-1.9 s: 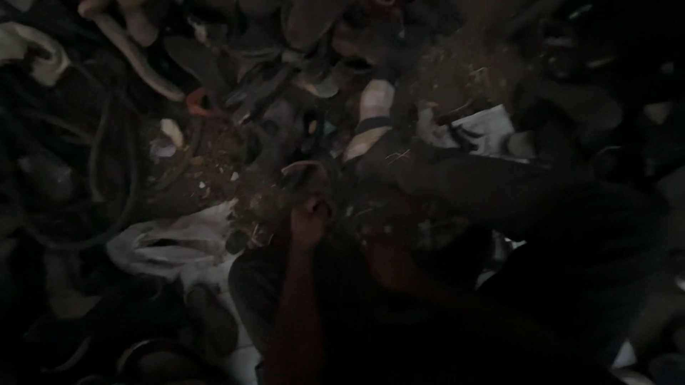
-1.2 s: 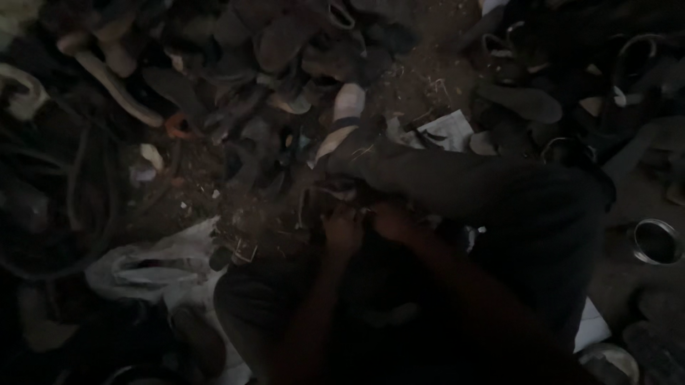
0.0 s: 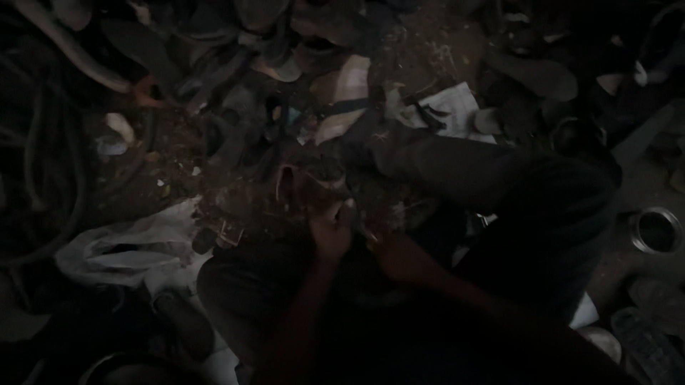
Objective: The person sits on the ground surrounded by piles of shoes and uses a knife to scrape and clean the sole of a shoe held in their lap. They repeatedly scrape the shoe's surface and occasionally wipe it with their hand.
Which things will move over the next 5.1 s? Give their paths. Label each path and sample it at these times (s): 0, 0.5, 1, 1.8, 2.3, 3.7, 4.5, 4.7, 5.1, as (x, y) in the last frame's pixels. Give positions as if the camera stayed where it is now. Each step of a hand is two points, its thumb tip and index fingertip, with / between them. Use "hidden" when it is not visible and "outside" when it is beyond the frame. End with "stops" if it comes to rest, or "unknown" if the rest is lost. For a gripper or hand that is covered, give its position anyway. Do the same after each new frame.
knife: (364, 230) (382, 237) (386, 262) (345, 187) (335, 165) hidden (360, 206) (362, 223) (359, 203)
worn brownish shoe: (316, 190) (326, 175) (339, 188) (304, 183) (303, 174) (332, 223) (309, 165) (309, 181) hidden
left hand: (347, 201)/(346, 208) (354, 192)/(344, 210) (330, 197)/(336, 201) (324, 201)/(309, 196) (321, 187)/(308, 182) (332, 251)/(336, 236) (321, 175)/(305, 173) (313, 185)/(301, 180) outside
right hand: (377, 260)/(375, 251) (392, 266)/(393, 258) (390, 288)/(395, 283) (359, 214)/(359, 192) (344, 176)/(336, 172) (379, 219)/(370, 209) (377, 217)/(366, 215) (382, 237)/(370, 223) (377, 219)/(370, 197)

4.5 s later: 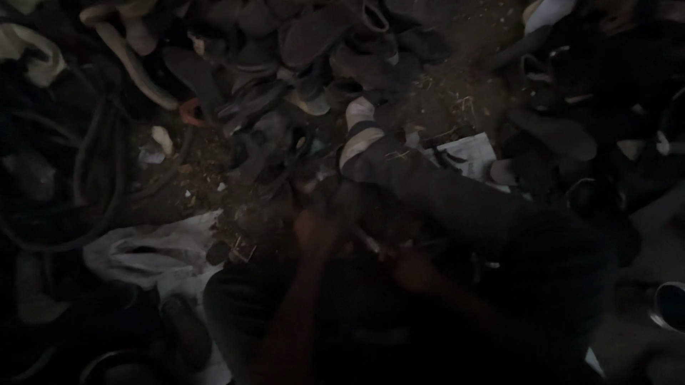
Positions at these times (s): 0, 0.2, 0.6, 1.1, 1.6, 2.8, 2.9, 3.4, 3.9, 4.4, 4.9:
knife: (369, 243) (369, 260) (369, 240) (368, 216) (388, 212) (361, 230) (356, 239) (350, 222) (345, 222) (341, 222) (338, 230)
worn brownish shoe: (326, 198) (324, 212) hidden hidden hidden hidden hidden hidden hidden hidden hidden
dusty grey shoe: (259, 144) (259, 144) (259, 144) (259, 144) (259, 144) (315, 213) (309, 211) (326, 197) stops
left hand: (336, 209)/(321, 205) (327, 216)/(316, 210) (541, 78)/(521, 36) (344, 212)/(331, 203) (284, 261)/(270, 254) (321, 230)/(309, 218) (325, 228)/(310, 218) (323, 212)/(313, 207) (317, 210)/(312, 208) (311, 204)/(302, 211) (319, 205)/(314, 203)
right hand: (384, 256)/(374, 253) (386, 276)/(377, 261) (384, 258)/(380, 236) (381, 244)/(380, 225) (402, 246)/(399, 228) (375, 258)/(378, 238) (374, 268)/(377, 248) (359, 241)/(359, 230) (358, 250)/(361, 247) (352, 243)/(351, 238) (344, 247)/(345, 241)

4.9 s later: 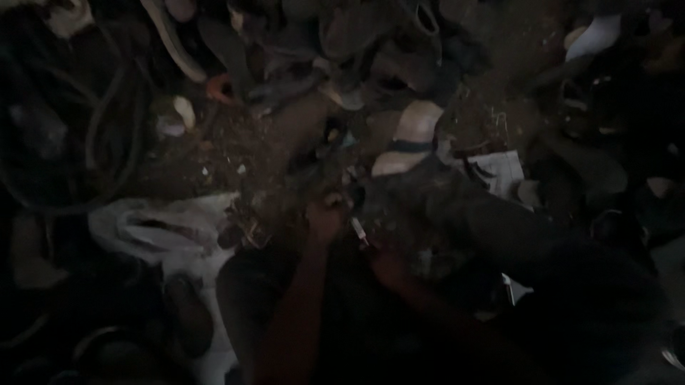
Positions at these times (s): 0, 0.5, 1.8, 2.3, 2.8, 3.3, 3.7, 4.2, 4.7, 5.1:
knife: (360, 232) (355, 252) (389, 250) (378, 258) (386, 254) (415, 253) (410, 273) (395, 250) (379, 226) (369, 248)
dusty grey shoe: (359, 201) (361, 204) (389, 205) (385, 207) (390, 209) (398, 202) (398, 214) (367, 212) (357, 203) (360, 205)
left hand: (346, 206)/(340, 202) (349, 203)/(343, 195) (389, 221)/(383, 222) (378, 206)/(380, 201) (378, 237)/(387, 225) (422, 229)/(419, 220) (419, 221)/(410, 218) (395, 229)/(384, 212) (366, 211)/(358, 205) (371, 201)/(362, 199)
right hand: (365, 250)/(365, 244) (361, 267)/(357, 257) (389, 272)/(387, 261) (369, 270)/(369, 265) (383, 275)/(377, 268) (412, 273)/(413, 260) (405, 266)/(407, 254) (394, 263)/(394, 258) (384, 240)/(389, 230) (370, 259)/(372, 255)

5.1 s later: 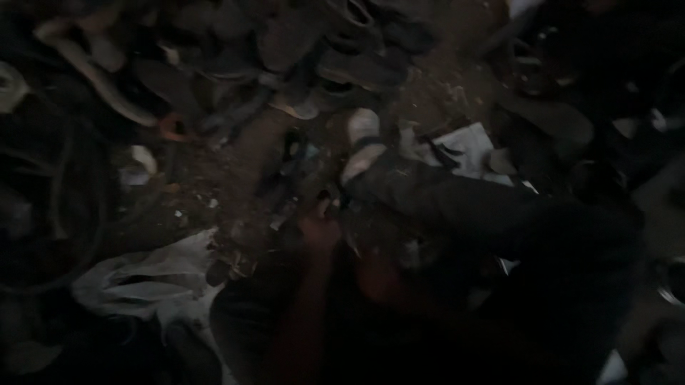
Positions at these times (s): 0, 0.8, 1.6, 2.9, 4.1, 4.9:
knife: (353, 246) (354, 249) (361, 262) (339, 220) (384, 248) (394, 213)
dusty grey shoe: (334, 205) (326, 220) (338, 217) (314, 227) (286, 248) (349, 221)
left hand: (337, 201)/(329, 201) (315, 241)/(305, 224) (341, 237)/(341, 235) (331, 240)/(321, 241) (314, 266)/(298, 259) (348, 238)/(340, 233)
right hand: (355, 257)/(358, 252) (350, 263)/(357, 258) (365, 278)/(366, 271) (356, 244)/(356, 237) (400, 274)/(396, 263) (406, 245)/(403, 230)

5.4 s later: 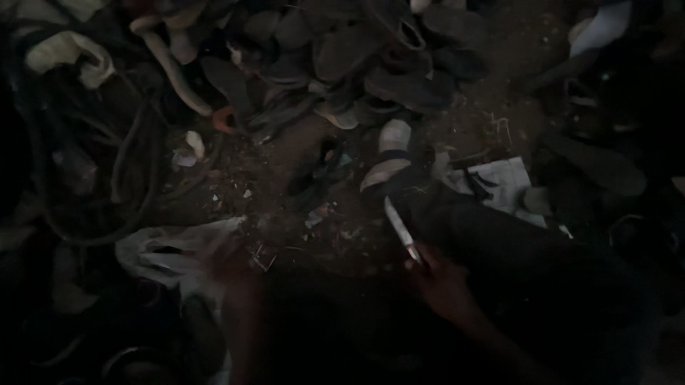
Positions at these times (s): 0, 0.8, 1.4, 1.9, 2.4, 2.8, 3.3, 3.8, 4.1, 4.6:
knife: (404, 232) (403, 249) (390, 239) (385, 250) (385, 259) (372, 244) (376, 260) (358, 238) (358, 255) (352, 264)
black shoe: (316, 173) (316, 173) (289, 187) (330, 220) (333, 230) (344, 223) (351, 222) (351, 222) (351, 220) (357, 228)
left hand: (285, 251)/(274, 238) (444, 200)/(436, 183) (293, 187)/(278, 183) (333, 226)/(318, 219) (350, 238)/(341, 234) (348, 234)/(339, 229) (349, 234)/(339, 227) (351, 231)/(341, 222) (350, 228)/(343, 222) (357, 236)/(345, 228)
right hand: (411, 266)/(414, 249) (406, 254)/(394, 248) (399, 270)/(392, 253) (390, 276)/(397, 254) (387, 276)/(384, 256) (377, 260)/(377, 253) (379, 264)/(378, 249) (371, 260)/(375, 239) (362, 261)/(359, 250) (353, 270)/(347, 267)

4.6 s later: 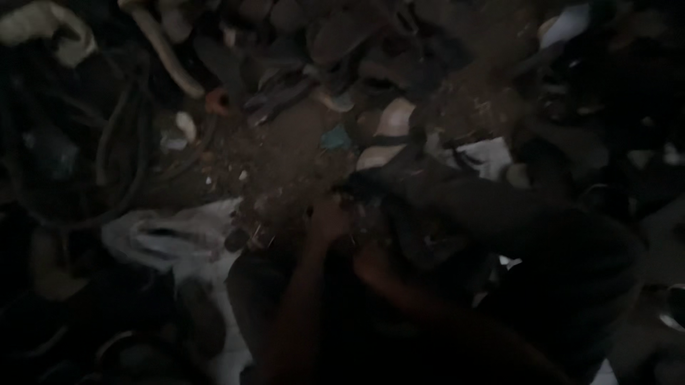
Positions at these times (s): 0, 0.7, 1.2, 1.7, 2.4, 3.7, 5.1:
knife: (352, 240) (385, 258) (381, 258) (376, 257) (389, 252) (373, 219) (364, 227)
black shoe: (362, 201) (376, 223) (381, 210) (387, 212) (395, 220) (361, 199) (362, 210)
left hand: (359, 211)/(346, 204) (373, 222)/(359, 222) (377, 210)/(370, 213) (364, 205)/(369, 204) (377, 237)/(377, 228) (362, 195)/(357, 200) (355, 220)/(349, 215)
right hand: (353, 245)/(347, 243) (382, 256)/(382, 254) (384, 269)/(385, 266) (370, 260)/(368, 257) (392, 273)/(390, 267) (377, 248)/(382, 250) (371, 252)/(374, 251)

